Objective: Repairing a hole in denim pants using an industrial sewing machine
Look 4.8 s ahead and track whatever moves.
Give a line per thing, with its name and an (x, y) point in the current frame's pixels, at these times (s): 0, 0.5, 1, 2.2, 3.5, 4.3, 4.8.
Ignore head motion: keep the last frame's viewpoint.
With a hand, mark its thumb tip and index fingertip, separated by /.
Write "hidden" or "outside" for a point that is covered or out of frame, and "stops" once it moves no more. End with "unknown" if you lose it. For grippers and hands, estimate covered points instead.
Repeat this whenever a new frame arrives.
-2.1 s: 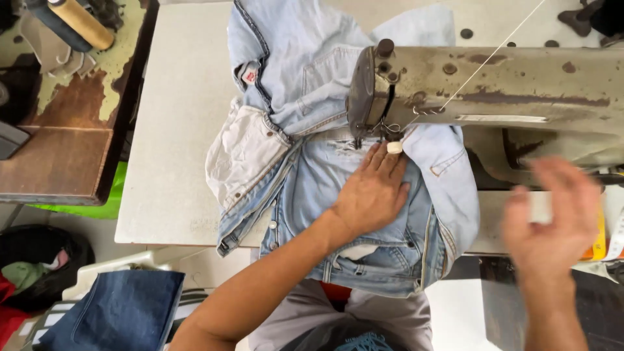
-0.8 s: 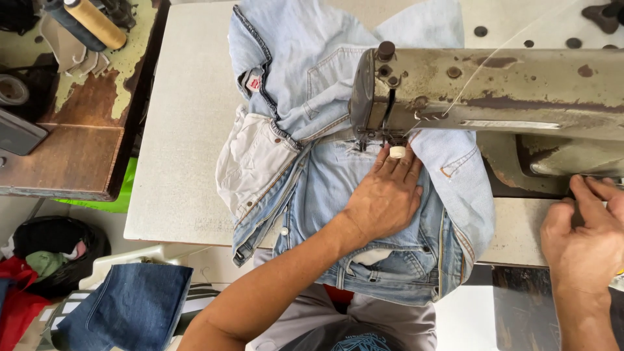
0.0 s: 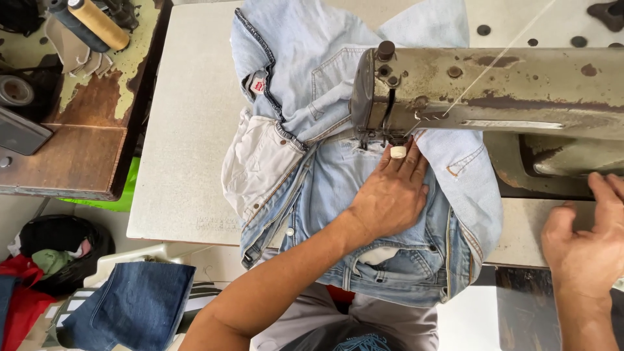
light blue denim jeans: (351, 164) (350, 168) (356, 163) (362, 164) (365, 160) (369, 162) (374, 156)
left hand: (428, 191)/(427, 153) (432, 201)/(427, 164) (434, 187)/(432, 150) (439, 196)/(437, 158) (446, 192)/(443, 155) (450, 196)/(445, 160) (452, 183)/(448, 148)
right hand: (578, 206)/(598, 178) (574, 206)/(584, 177) (580, 213)/(583, 178) (584, 207)/(581, 177) (576, 210)/(599, 173) (574, 205)/(596, 172) (585, 206)/(580, 173)

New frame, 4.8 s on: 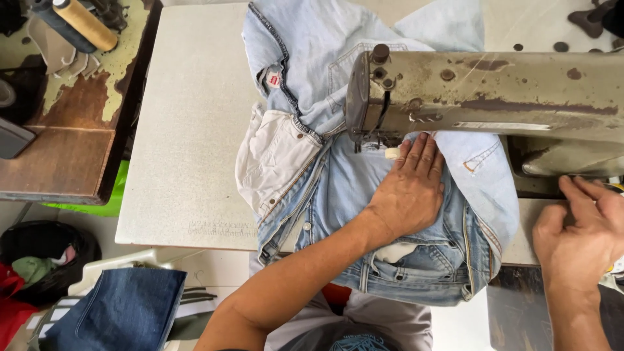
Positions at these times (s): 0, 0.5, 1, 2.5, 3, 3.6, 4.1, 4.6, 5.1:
light blue denim jeans: (367, 159) (364, 166) (369, 162) (370, 164) (366, 162) (360, 162) (357, 165) (355, 164) (349, 161)
left hand: (444, 186)/(440, 151) (435, 220)/(440, 198) (340, 156)/(297, 133) (328, 153)/(313, 129) (324, 150)/(311, 128) (316, 149)/(306, 135) (310, 156)/(301, 143) (308, 155)/(301, 139) (305, 147)/(295, 134)
right hand: (572, 208)/(567, 176) (571, 212)/(582, 177) (349, 204)/(359, 163) (558, 209)/(563, 180) (560, 211)/(562, 181) (560, 214)/(575, 180) (554, 210)/(574, 178) (562, 212)/(562, 182) (558, 213)/(577, 179)

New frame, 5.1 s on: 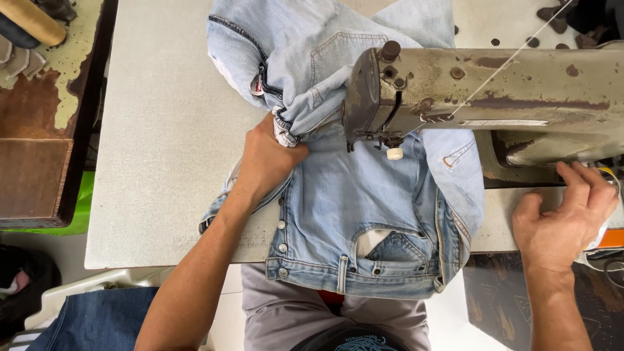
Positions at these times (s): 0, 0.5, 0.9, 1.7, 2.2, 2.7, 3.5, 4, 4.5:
light blue denim jeans: (346, 159) (344, 163) (342, 161) (338, 163) (333, 162) (332, 162) (326, 161) (324, 164) (321, 163)
left hand: (301, 147)/(289, 134) (297, 153)/(286, 141) (295, 151)/(284, 137) (289, 154)/(278, 141) (286, 150)/(274, 137) (283, 153)/(271, 139) (277, 153)/(266, 140) (273, 158)/(262, 145) (271, 157)/(260, 145)
right hand: (545, 198)/(562, 165) (547, 200)/(565, 166) (549, 199)/(547, 170) (549, 199)/(548, 170) (549, 199)/(564, 166) (548, 200)/(567, 167) (548, 201)/(567, 168) (547, 200)/(565, 167) (551, 200)/(548, 172)

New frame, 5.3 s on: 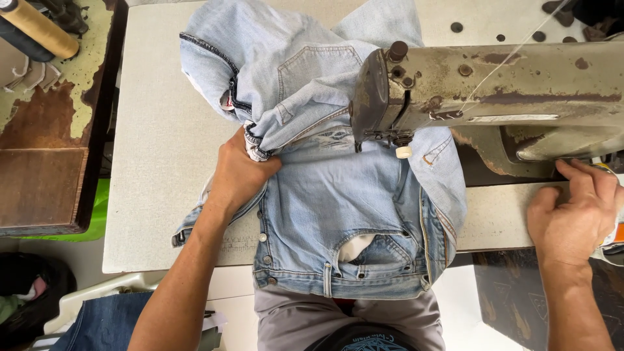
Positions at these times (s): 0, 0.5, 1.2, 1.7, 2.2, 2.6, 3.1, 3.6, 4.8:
light blue denim jeans: (324, 164) (320, 163) (318, 167) (316, 165) (315, 171) (313, 166) (312, 167) (311, 172) (308, 173)
left hand: (273, 160)/(261, 148) (270, 160)/(259, 147) (267, 165)/(255, 151) (265, 163)/(252, 152) (263, 171)/(251, 159) (261, 165)/(248, 154) (260, 167)/(248, 155) (258, 171)/(248, 159) (253, 174)/(241, 162)
right hand: (562, 191)/(560, 166) (559, 196)/(577, 161) (558, 195)/(578, 161) (563, 194)/(560, 163) (562, 194)/(563, 164) (559, 195)/(579, 162) (564, 193)/(561, 164) (560, 195)/(579, 162) (563, 195)/(563, 165)

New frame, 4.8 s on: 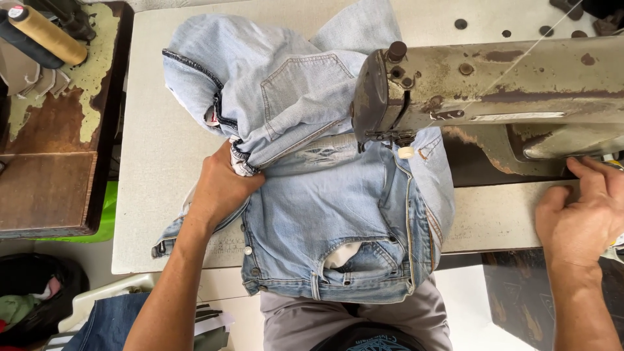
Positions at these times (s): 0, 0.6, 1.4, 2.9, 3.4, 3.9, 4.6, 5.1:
light blue denim jeans: (310, 173) (309, 164) (320, 171) (335, 173) (338, 171) (341, 167) (346, 170) (350, 170)
left hand: (256, 174)/(244, 163) (254, 161)/(246, 147) (429, 210)/(409, 163) (434, 226)/(432, 169) (439, 223)/(437, 165) (442, 217)/(439, 161) (449, 221)/(444, 165) (453, 225)/(447, 168)
right hand: (572, 193)/(571, 162) (569, 192)/(571, 162) (571, 195)/(594, 157) unknown

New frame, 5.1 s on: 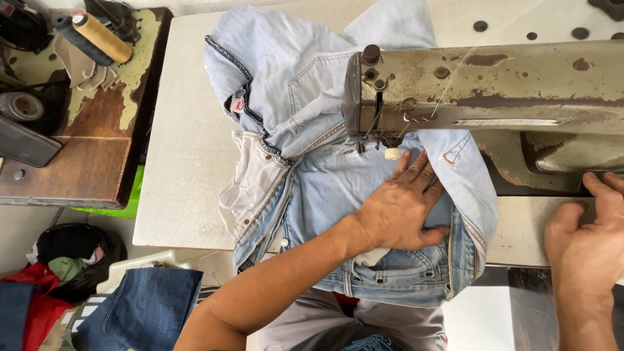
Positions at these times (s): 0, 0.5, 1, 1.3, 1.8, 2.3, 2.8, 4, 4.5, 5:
left hand: (446, 234)/(445, 175) (450, 228)/(450, 169) (454, 240)/(454, 180) (457, 241)/(458, 182) (341, 196)/(338, 158) (376, 201)/(381, 173) (415, 197)/(412, 154) (427, 198)/(423, 157) (429, 196)/(425, 155) (434, 196)/(428, 154)
right hand: (587, 207)/(591, 176) (581, 210)/(609, 177) (586, 209)/(588, 178) (588, 204)/(610, 172) (377, 200)/(389, 158) (418, 215)/(417, 189) (585, 208)/(597, 177) (585, 210)/(590, 177) (578, 209)/(615, 172) (586, 211)/(591, 176)

